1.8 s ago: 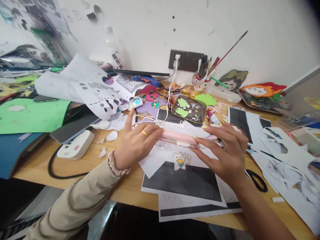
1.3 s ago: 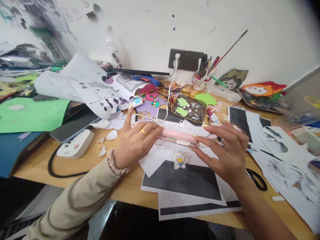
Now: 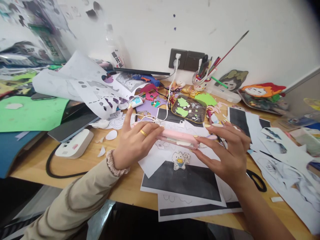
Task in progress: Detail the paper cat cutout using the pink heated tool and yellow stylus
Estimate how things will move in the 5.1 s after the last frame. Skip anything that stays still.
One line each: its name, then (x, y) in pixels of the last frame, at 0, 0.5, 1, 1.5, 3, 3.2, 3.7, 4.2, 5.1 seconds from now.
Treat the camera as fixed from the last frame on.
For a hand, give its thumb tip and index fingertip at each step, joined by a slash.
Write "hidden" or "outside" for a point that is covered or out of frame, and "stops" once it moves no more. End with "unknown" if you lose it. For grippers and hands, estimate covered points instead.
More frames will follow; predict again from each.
pink mini hair straightener: (170, 136) (170, 136) (170, 135) (169, 135) (169, 135) (169, 134) (169, 134) (168, 129) (159, 124)
small white cutout piece: (182, 143) (183, 143) (182, 143) (182, 143) (181, 142) (181, 142) (181, 143) (182, 139) (175, 134)
left hand: (156, 135)/(162, 130) (156, 136)/(163, 130) (156, 135)/(163, 130) (156, 135)/(163, 129) (157, 135)/(163, 127) (157, 134)/(163, 127) (156, 135)/(163, 125) (155, 133)/(161, 123) (150, 127)/(153, 114)
right hand: (197, 147)/(199, 139) (197, 147)/(199, 138) (196, 147)/(199, 138) (195, 148)/(198, 138) (193, 148)/(199, 134) (193, 148)/(199, 133) (194, 149)/(198, 130) (210, 143)/(230, 119) (277, 154)/(275, 150)

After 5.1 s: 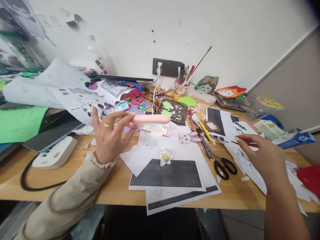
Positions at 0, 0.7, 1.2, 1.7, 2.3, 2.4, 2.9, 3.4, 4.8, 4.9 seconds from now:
pink mini hair straightener: (142, 123) (149, 124) (148, 123) (147, 122) (148, 122) (147, 122) (147, 122) (149, 123) (151, 126) (151, 126)
yellow tweezers: (206, 131) (206, 131) (202, 125) (211, 124) (223, 119) (220, 116) (169, 131) (167, 125) (167, 135) (165, 135)
small white cutout piece: (158, 131) (163, 129) (162, 127) (162, 126) (162, 126) (162, 128) (161, 126) (162, 127) (162, 134) (161, 134)
left hand: (134, 127)/(136, 115) (139, 127)/(141, 118) (138, 127)/(139, 118) (139, 128)/(140, 118) (139, 128)/(140, 118) (139, 128)/(142, 119) (139, 127)/(140, 120) (140, 128)/(141, 120) (141, 131)/(144, 122) (141, 131)/(144, 122)
right hand: (239, 141)/(238, 137) (206, 131)/(207, 129) (206, 130)/(207, 125) (218, 127)/(212, 125) (232, 117)/(225, 117) (230, 115)/(222, 115) (185, 143)/(180, 138) (191, 135)/(188, 132) (185, 144)/(182, 143) (184, 145)/(182, 143)

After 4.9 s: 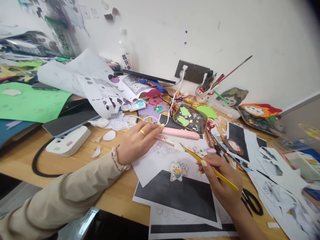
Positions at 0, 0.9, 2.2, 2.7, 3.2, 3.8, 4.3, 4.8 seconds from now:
yellow tweezers: (209, 166) (211, 163) (206, 169) (215, 177) (212, 174) (216, 168) stops
right hand: (205, 166)/(202, 163) (207, 161)/(205, 162) (202, 168)/(199, 168) (206, 173)/(206, 171) (205, 171)/(203, 168) (208, 166)/(206, 164) stops

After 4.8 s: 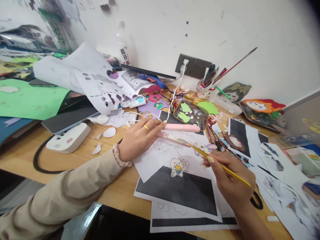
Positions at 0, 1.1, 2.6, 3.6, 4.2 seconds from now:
yellow tweezers: (218, 163) (218, 163) (224, 172) (227, 164) (233, 160)
right hand: (211, 161)/(209, 159) (210, 159)/(209, 158) (212, 166)/(211, 162) (221, 162)/(217, 161) (225, 156)/(223, 157)

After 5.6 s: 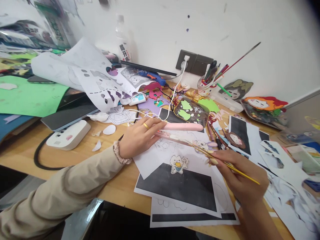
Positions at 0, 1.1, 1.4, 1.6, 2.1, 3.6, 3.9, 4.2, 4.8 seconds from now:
pink mini hair straightener: (171, 130) (172, 131) (172, 131) (172, 131) (173, 131) (172, 137) stops
yellow tweezers: (225, 163) (227, 152) (227, 152) (227, 151) (230, 151) (226, 145) (226, 145) stops
small white cutout piece: (185, 138) (187, 139) (187, 139) (187, 139) (188, 139) (190, 142) stops
left hand: (161, 135)/(165, 125) (160, 134)/(166, 125) (160, 134)/(166, 125) (160, 134)/(166, 125) (162, 137)/(166, 123) (161, 144)/(168, 130) (162, 145)/(170, 130) (162, 146)/(168, 131) (161, 147)/(168, 133)
right hand: (215, 162)/(211, 157) (222, 146)/(219, 149) (224, 146)/(220, 149) (224, 146)/(221, 148) (227, 145)/(225, 148) (227, 141)/(225, 145) stops

